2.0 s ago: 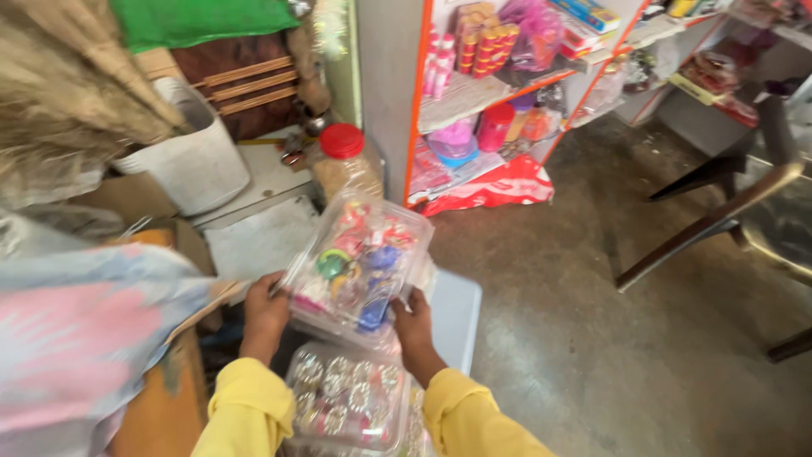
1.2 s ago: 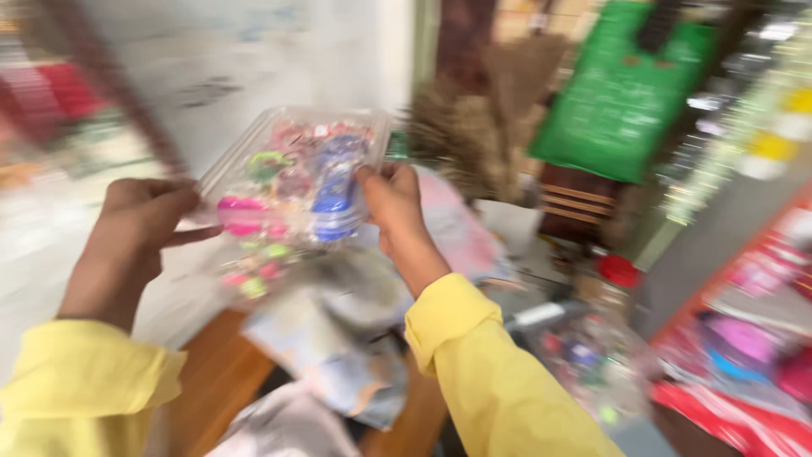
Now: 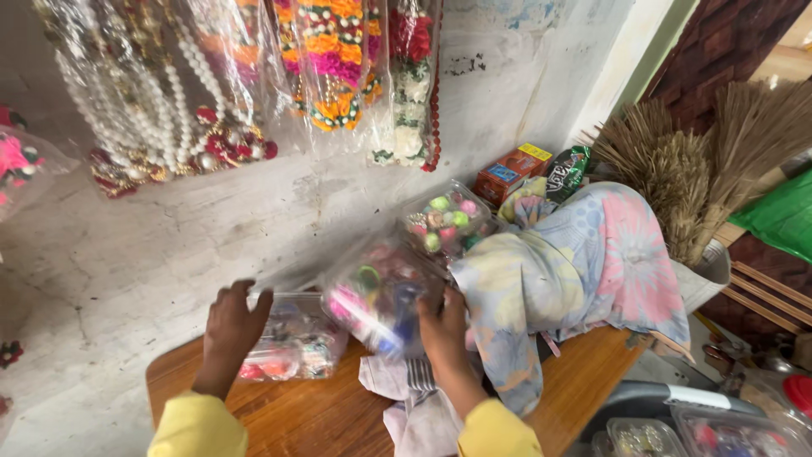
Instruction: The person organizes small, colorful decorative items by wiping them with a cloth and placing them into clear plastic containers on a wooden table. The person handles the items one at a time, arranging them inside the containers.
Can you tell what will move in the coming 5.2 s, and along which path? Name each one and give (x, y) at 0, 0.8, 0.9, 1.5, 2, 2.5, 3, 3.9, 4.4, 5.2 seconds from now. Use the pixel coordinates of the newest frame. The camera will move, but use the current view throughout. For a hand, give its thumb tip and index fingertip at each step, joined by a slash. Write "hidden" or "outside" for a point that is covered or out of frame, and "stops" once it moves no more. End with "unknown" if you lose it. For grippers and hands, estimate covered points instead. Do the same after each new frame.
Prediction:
clear plastic box filled with colorful ornaments: (383, 298) (310, 322) stops
clear ribbed clamshell box with handwriting on the lid: (292, 338) (247, 376) (259, 385) (242, 409) (245, 393) (247, 385) (255, 369) (266, 371) (281, 369) (397, 271)
left hand: (270, 292)/(248, 280) (189, 393)/(178, 373) (196, 401)/(186, 377) (239, 406)/(194, 425) (279, 391)/(196, 403) (275, 385)/(193, 390) (208, 428)/(202, 412) (249, 437)/(236, 427) (262, 452)/(268, 430) (301, 427)/(261, 396)
right hand: (416, 299)/(427, 284) (309, 374)/(292, 353) (308, 409)/(288, 380) (301, 403)/(304, 385) (291, 409)/(271, 385) (290, 391)/(290, 378) (367, 296)/(364, 299) (371, 347)/(387, 336) (383, 358)/(389, 347) (423, 324)/(418, 316)

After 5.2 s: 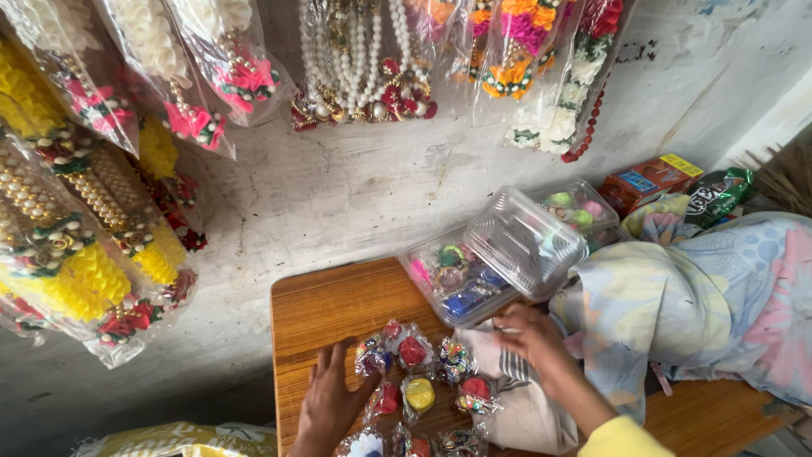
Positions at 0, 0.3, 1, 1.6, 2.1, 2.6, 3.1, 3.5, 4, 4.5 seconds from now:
pale pink cloth with dark stripes: (518, 394) (518, 394) (518, 394) (519, 376) (504, 384) (467, 381) (484, 340) (411, 336) (397, 337) (351, 398)
wrapped yellow ornament: (420, 394) (420, 394) (420, 394) (420, 394) (420, 394) (380, 370) (314, 283) stops
wrapped blue and white flower ornament: (365, 447) (365, 447) hidden hidden hidden hidden hidden hidden (322, 402) (311, 360)
wrapped red ornament: (475, 392) (467, 402) (440, 348) (495, 326) stops
wrapped blue ornament: (372, 357) (373, 356) (378, 349) (383, 270) stops
left hand: (379, 376)/(348, 338) (381, 373)/(365, 335) (377, 343)/(366, 323) (375, 328)/(357, 295) (401, 355)/(385, 317) (396, 432)/(413, 405) (384, 409)/(390, 382) (354, 346)/(372, 319) (358, 417)/(360, 389) (327, 393)/(294, 336)
right hand: (511, 316)/(505, 307) (469, 408)/(463, 359) (435, 346)/(431, 327) (505, 359)/(521, 320) (501, 387)/(510, 358) (480, 354)/(485, 332) (458, 397)/(457, 348) (407, 368)/(393, 338) (417, 357)/(413, 308) (400, 391)/(384, 341)

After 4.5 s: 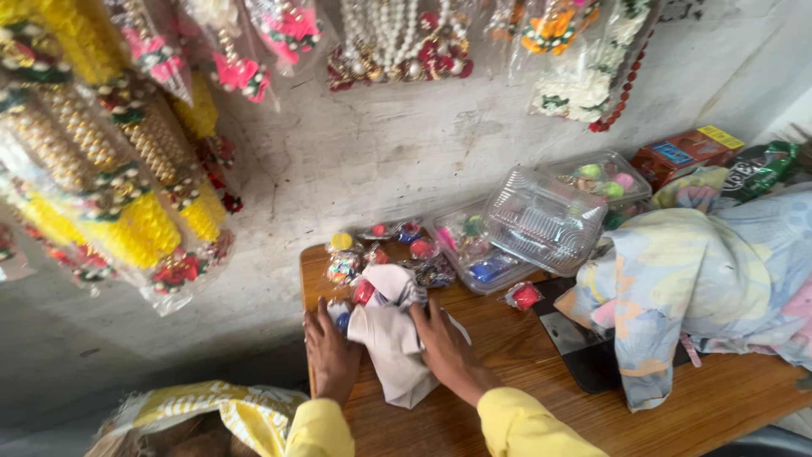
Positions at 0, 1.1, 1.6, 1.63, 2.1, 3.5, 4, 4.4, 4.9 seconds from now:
pale pink cloth with dark stripes: (396, 333) (490, 392) (440, 341) (443, 341) (517, 350) (514, 340) (546, 353) (498, 354) (498, 341)
wrapped blue and white flower ornament: (339, 315) (315, 317) stops
wrapped green ornament: hidden (428, 270) (428, 270) (428, 270) (428, 270) (481, 306) (486, 315) hidden hidden
wrapped multicolored beaded ornament: (435, 272) (435, 272) (435, 272) (435, 272) (435, 272) (435, 272) (436, 281) (456, 293) hidden
left hand: (352, 349)/(321, 294) (456, 366)/(460, 335) (420, 303)/(426, 297) (423, 304)/(431, 302) (483, 295)/(487, 292) (466, 283)/(468, 306) (421, 300)/(428, 266) (423, 275)/(405, 252) (464, 309)/(466, 295)
right hand: (424, 350)/(410, 301) (539, 383)/(528, 361) (449, 325)/(458, 302) (453, 317)/(461, 296) (528, 319)/(542, 298) (531, 292)/(535, 268) (565, 331)/(574, 303) (507, 344)/(511, 299) (514, 316)/(519, 275)

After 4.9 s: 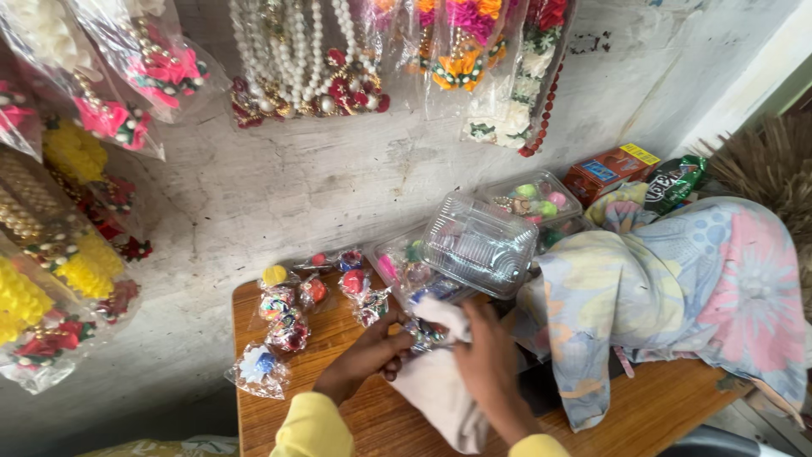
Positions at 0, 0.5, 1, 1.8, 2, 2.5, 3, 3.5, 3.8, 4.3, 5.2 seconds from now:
pale pink cloth with dark stripes: (444, 374) (464, 351) (403, 320) (473, 347) (473, 347) (437, 344) (400, 331) (476, 356) (382, 367) (372, 359) (401, 351)
wrapped blue and white flower ornament: (258, 366) (258, 366) (258, 366) (258, 366) (258, 366) (258, 366) (258, 366) (258, 366) (258, 366) (258, 366) (291, 315)
left hand: (412, 342)/(415, 325) (349, 296)/(357, 258) (391, 312)/(381, 280) (379, 320)/(369, 294) (363, 311)/(365, 297) (360, 289)/(362, 253) (387, 304)/(382, 277) (347, 330)/(320, 296) (313, 330)/(283, 297) (342, 307)/(356, 305) (311, 330)/(294, 305)
right hand: (460, 345)/(462, 301) (488, 336)/(493, 305) (427, 331)/(419, 282) (497, 343)/(497, 297) (505, 342)/(505, 292) (461, 320)/(455, 282) (409, 309)/(400, 267) (485, 332)/(470, 279) (382, 339)/(365, 296) (382, 331)/(367, 286) (393, 314)/(386, 279)

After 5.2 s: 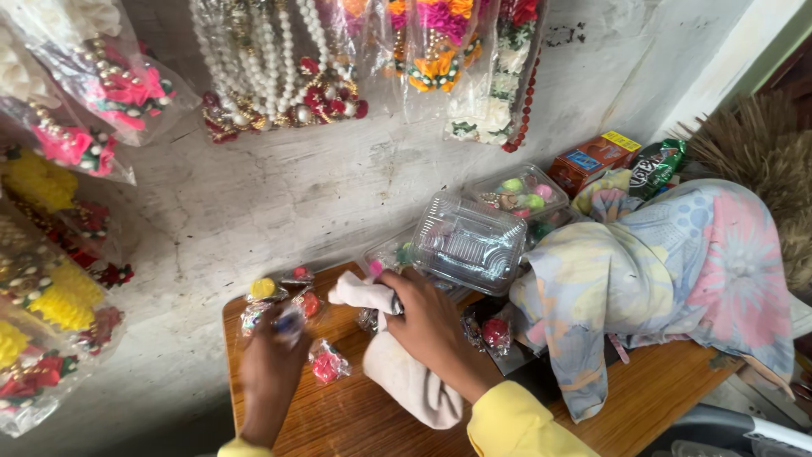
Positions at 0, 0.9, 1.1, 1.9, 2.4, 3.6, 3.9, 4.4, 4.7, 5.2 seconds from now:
pale pink cloth with dark stripes: (400, 353) (453, 346) (450, 353) (400, 350) (435, 348) (425, 341) (428, 348) (445, 353) (396, 345) (443, 349)
wrapped yellow ornament: (263, 289) (263, 289) (263, 289) (263, 289) (263, 289) (263, 289) (263, 289) (286, 304) (331, 287) (385, 332)
wrapped blue and white flower ornament: (287, 324) (390, 378) (390, 378) hidden hidden hidden hidden hidden hidden hidden
wrapped orange ornament: (308, 305) (308, 305) (308, 305) (308, 305) (308, 305) (373, 333) (382, 332) (374, 347) stops
wrapped multicolored swirl ornament: (254, 319) (265, 320) (270, 323) (358, 340) hidden hidden hidden hidden hidden hidden
small wrapped red ornament: (299, 274) (299, 274) (299, 274) (299, 274) hidden (394, 280) (394, 329) stops
left hand: (308, 337)/(289, 312) (296, 321)/(278, 314) (283, 321)/(265, 295) (364, 331)/(362, 313) (324, 282)/(324, 268) (367, 349)/(381, 316) (376, 346)/(393, 308) (294, 306)/(279, 273) (316, 309)/(320, 278) (381, 333)/(370, 306)
right hand: (390, 316)/(382, 282) (447, 299)/(448, 263) (450, 304)/(447, 266) (406, 315)/(393, 279) (425, 300)/(418, 271) (419, 297)/(413, 275) (426, 302)/(420, 277) (437, 306)/(441, 281) (391, 304)/(387, 277) (446, 292)/(460, 271)

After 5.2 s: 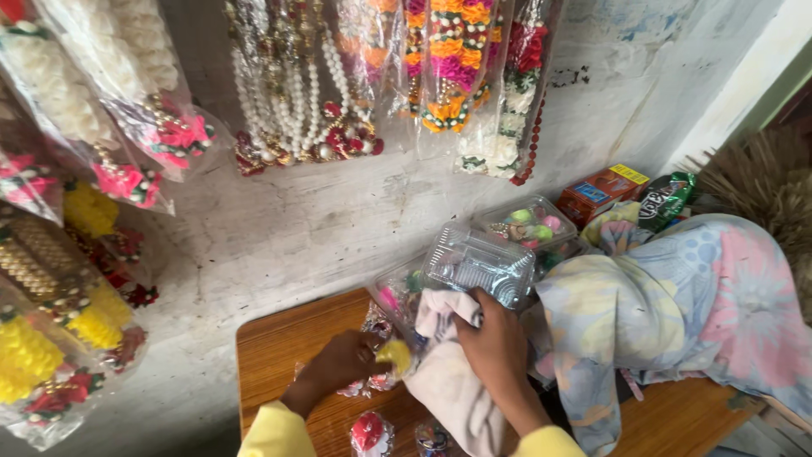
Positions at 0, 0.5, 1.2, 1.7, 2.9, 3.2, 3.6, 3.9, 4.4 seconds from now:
clear ribbed clamshell box with handwriting on the lid: (480, 265) (481, 271) (473, 280) (459, 283) (394, 202) (373, 263) (345, 327) (338, 331) (310, 332)
pale pink cloth with dark stripes: (450, 374) (466, 394) (466, 394) (520, 359) (515, 233) (506, 255) stops
wrapped yellow ornament: (395, 355) hidden hidden hidden (389, 400) stops
left hand: (390, 358)/(380, 331) (479, 305)/(513, 243) (446, 312)/(475, 254) (450, 308)/(470, 263) (402, 247)/(362, 169) (358, 256)/(326, 208) (318, 337)/(282, 281) (317, 375)/(271, 302) (265, 329)/(277, 323)
right hand: (454, 318)/(468, 298) (481, 385)/(505, 338) (452, 331)/(482, 304) (528, 338)/(550, 315) (444, 275)/(472, 243) (405, 311)/(415, 277) (379, 328)/(387, 329) (372, 347)/(379, 342) (374, 341)/(378, 318)

